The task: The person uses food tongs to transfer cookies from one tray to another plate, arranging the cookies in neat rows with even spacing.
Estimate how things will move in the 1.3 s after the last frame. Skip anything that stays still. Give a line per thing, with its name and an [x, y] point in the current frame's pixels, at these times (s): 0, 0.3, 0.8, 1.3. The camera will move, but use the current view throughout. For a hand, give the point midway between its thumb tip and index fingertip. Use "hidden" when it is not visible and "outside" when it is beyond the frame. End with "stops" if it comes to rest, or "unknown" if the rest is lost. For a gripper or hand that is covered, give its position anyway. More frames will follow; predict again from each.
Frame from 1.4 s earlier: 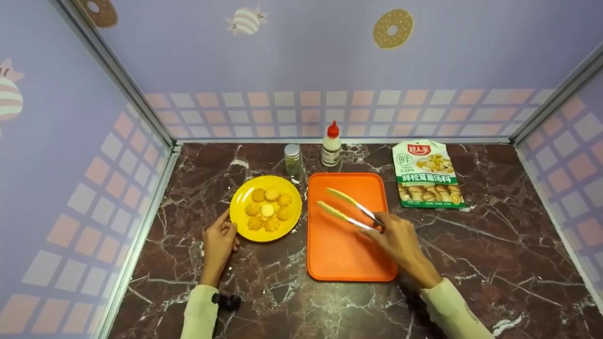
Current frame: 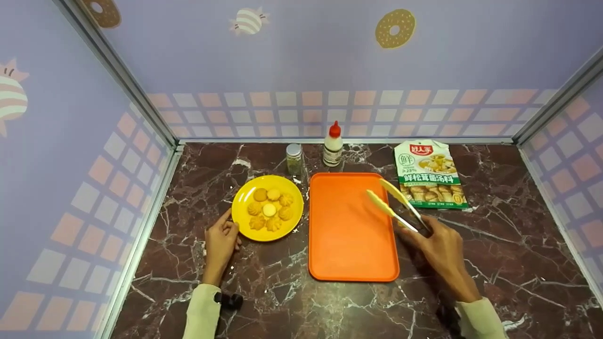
metal food tongs with yellow tips: [400, 210] [415, 211] [445, 217] [453, 227]
right hand: [408, 221] [422, 221] [445, 225] [455, 238]

